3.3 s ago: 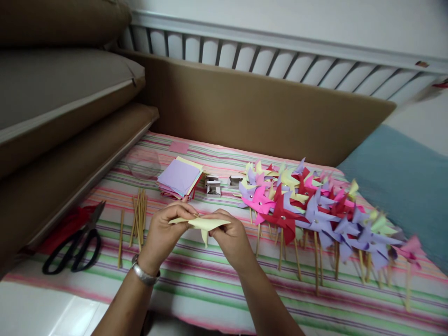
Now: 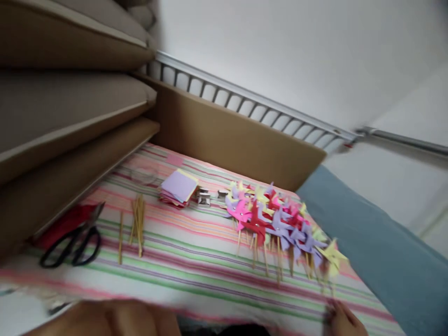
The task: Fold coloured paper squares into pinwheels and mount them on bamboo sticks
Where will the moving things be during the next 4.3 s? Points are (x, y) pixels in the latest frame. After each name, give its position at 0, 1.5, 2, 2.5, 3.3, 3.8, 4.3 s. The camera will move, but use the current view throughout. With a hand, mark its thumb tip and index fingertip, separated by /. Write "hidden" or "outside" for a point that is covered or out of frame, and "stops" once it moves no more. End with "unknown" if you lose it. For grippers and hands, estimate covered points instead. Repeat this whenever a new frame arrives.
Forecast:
purple paper square for a pinwheel: (179, 185) (179, 185) (176, 186) (182, 186) (193, 214) (188, 210) (187, 216)

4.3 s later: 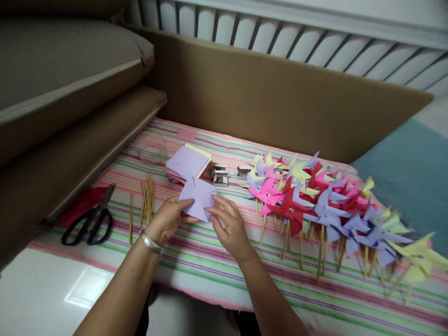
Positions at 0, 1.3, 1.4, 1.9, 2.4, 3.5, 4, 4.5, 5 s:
purple paper square for a pinwheel: (197, 198) (201, 196) (201, 197) (210, 201) (211, 200) (203, 201) (193, 197) (194, 199) (206, 205)
left hand: (197, 200)/(200, 199) (206, 199)/(205, 194) (206, 199)/(205, 194) (213, 204)/(213, 198) (219, 207)/(218, 198) (205, 202)/(204, 200) (194, 198)/(193, 196) (195, 200)/(195, 199) (206, 209)/(204, 210)
right hand: (214, 216)/(205, 210) (208, 216)/(205, 216) (209, 214)/(206, 215) (215, 207)/(214, 209) (218, 207)/(217, 207) (224, 204)/(229, 188) (212, 215)/(206, 213) (212, 217)/(205, 214) (210, 213)/(208, 214)

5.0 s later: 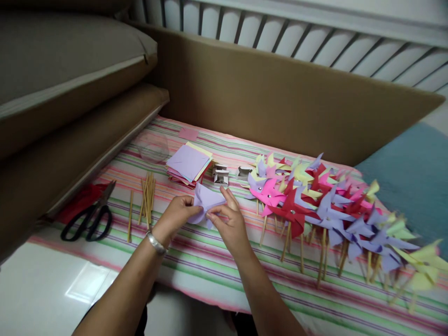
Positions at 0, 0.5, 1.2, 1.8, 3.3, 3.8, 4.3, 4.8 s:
purple paper square for a pinwheel: (206, 204) (207, 205) (209, 204) (217, 224) (194, 199) (201, 203) (206, 208) (205, 205)
left hand: (206, 209)/(204, 209) (210, 210)/(206, 213) (210, 212)/(207, 217) (215, 227)/(211, 232) (194, 196)/(195, 195) (206, 202)/(204, 200) (212, 206)/(210, 208) (211, 204)/(210, 202)
right hand: (209, 213)/(208, 214) (210, 212)/(209, 213) (211, 211)/(209, 213) (215, 223)/(213, 198) (213, 215)/(206, 213) (210, 212)/(207, 213) (212, 209)/(212, 210) (214, 208)/(211, 209)

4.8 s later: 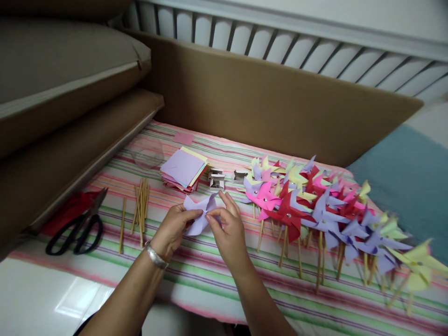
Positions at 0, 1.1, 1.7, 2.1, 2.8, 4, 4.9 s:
purple paper square for a pinwheel: (200, 212) (207, 225) (209, 232) (214, 215) (198, 211) (184, 207) (199, 214)
left hand: (206, 211)/(205, 209) (209, 229)/(212, 227) (208, 234)/(214, 234) (214, 216)/(211, 206) (202, 208)/(200, 205) (188, 204)/(187, 200) (203, 215)/(202, 211)
right hand: (210, 214)/(207, 216) (216, 225)/(212, 202) (215, 235)/(203, 213) (217, 215)/(221, 198) (210, 216)/(213, 198) (205, 221)/(196, 220) (205, 218)/(203, 220)

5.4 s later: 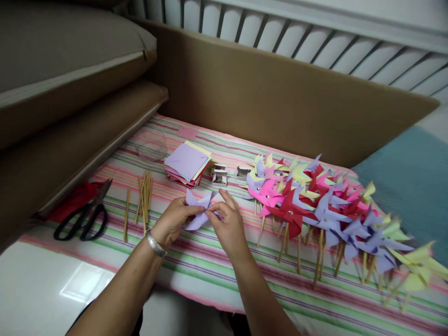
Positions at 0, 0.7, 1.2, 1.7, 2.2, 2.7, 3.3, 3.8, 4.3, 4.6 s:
purple paper square for a pinwheel: (201, 208) (200, 205) (186, 213) (188, 215) (181, 200) (174, 192) (174, 192) (182, 196) (204, 198) (215, 203)
small metal pin: hidden hidden hidden hidden hidden (214, 219) (209, 224) (209, 215) (219, 208) (219, 209)
left hand: (208, 209)/(208, 204) (202, 204)/(201, 201) (187, 214)/(189, 212) (189, 214)/(192, 213) (182, 198)/(184, 193) (177, 191)/(176, 188) (176, 192)/(176, 188) (184, 195)/(182, 194) (208, 197)/(206, 195) (219, 202)/(218, 201)
right hand: (209, 212)/(207, 212) (217, 204)/(213, 203) (216, 180)/(218, 180) (215, 176)/(219, 175) (218, 176)/(220, 176) (215, 215)/(216, 219) (213, 226)/(207, 223) (214, 216)/(208, 218) (226, 208)/(220, 208) (224, 208)/(218, 209)

